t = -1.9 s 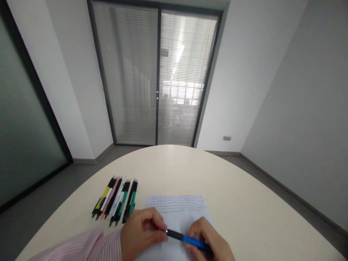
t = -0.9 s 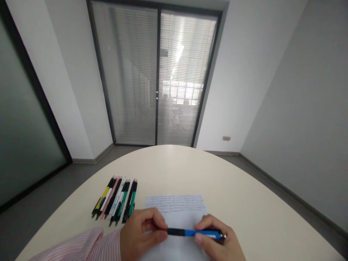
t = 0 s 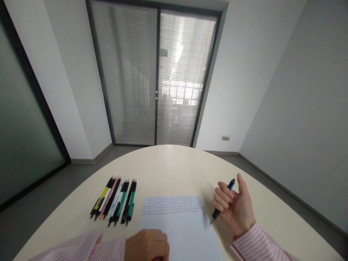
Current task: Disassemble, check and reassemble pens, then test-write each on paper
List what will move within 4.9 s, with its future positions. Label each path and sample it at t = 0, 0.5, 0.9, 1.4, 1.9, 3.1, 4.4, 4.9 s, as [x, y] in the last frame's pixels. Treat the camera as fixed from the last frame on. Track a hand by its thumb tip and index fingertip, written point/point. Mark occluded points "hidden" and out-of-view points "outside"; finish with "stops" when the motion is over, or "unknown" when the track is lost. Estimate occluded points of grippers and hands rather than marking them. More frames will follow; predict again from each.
blue pen with black grip: [223, 201] [224, 199] [221, 199] [216, 205] [216, 205] [238, 203] [213, 183] [212, 189]
right hand: [234, 175]/[235, 198] [219, 179]/[214, 178] [204, 191]/[205, 198] [195, 201]/[205, 211] [196, 201]/[205, 212] [208, 188]/[209, 198] [231, 183]/[223, 181] [218, 199]/[214, 197]

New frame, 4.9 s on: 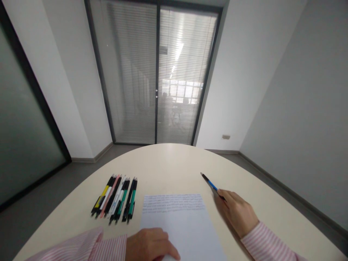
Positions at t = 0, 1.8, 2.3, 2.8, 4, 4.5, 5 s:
green pen with black grip: [133, 199] [137, 203] [147, 204] [182, 217] [191, 222] [193, 231] [193, 226]
silver pen tip cone: [136, 178] hidden [151, 173] [153, 213] [166, 223] [164, 229] [165, 224]
left hand: outside [140, 189]/[132, 196] [153, 193]/[147, 203] [166, 212]/[163, 208] [170, 227]/[163, 223] [165, 220]/[162, 240] [165, 223]/[166, 230]

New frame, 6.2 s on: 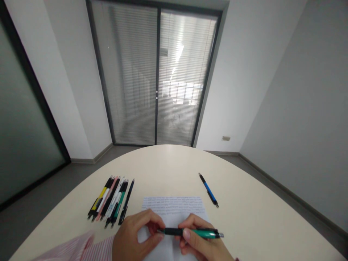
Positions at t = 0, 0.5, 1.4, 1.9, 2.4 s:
green pen with black grip: [191, 233] [192, 232] [202, 227] [201, 235] [210, 224]
thin ink refill: hidden hidden [172, 225] [169, 240] [178, 219]
small metal pen spring: hidden hidden hidden [166, 240] [163, 230]
silver pen tip cone: [161, 231] [160, 231] [155, 224] stops
left hand: [158, 233]/[162, 233] [162, 236]/[160, 232] [150, 224]/[162, 209] [163, 236]/[165, 244] [153, 233]/[154, 248]
right hand: [184, 231]/[181, 232] [186, 229]/[182, 231] [196, 224]/[193, 224] [196, 236]/[188, 233] [202, 218]/[200, 221]

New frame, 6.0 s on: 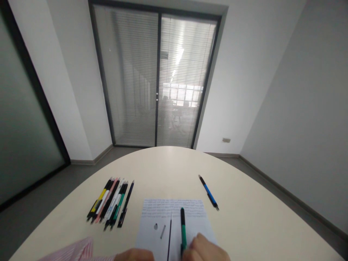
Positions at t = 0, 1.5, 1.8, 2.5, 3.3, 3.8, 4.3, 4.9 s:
green pen with black grip: [184, 234] hidden [186, 233] [185, 222] [178, 241] [177, 246] [177, 245] [179, 237]
thin ink refill: [170, 239] [170, 239] [170, 239] [159, 234] [140, 199] [155, 220] [156, 221] [162, 210]

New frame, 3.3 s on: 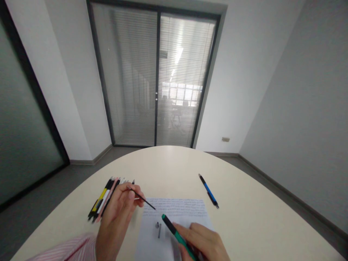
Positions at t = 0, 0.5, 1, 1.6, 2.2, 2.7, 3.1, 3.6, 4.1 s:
thin ink refill: [141, 198] [156, 218] [157, 219] [163, 209] [161, 211] hidden hidden hidden hidden
small metal pen spring: [160, 231] [160, 231] [160, 231] [160, 231] [155, 207] [160, 213] hidden hidden hidden
silver pen tip cone: [157, 225] [157, 225] [157, 225] [157, 225] [157, 225] [157, 225] [157, 216] [156, 206] [156, 207]
left hand: [136, 190]/[138, 190] [157, 222]/[159, 220] [156, 224]/[160, 218] [164, 236]/[164, 227] [156, 201]/[153, 200] [161, 215]/[158, 212] [159, 221]/[159, 195] [159, 209]/[158, 207] [158, 208]/[157, 207]

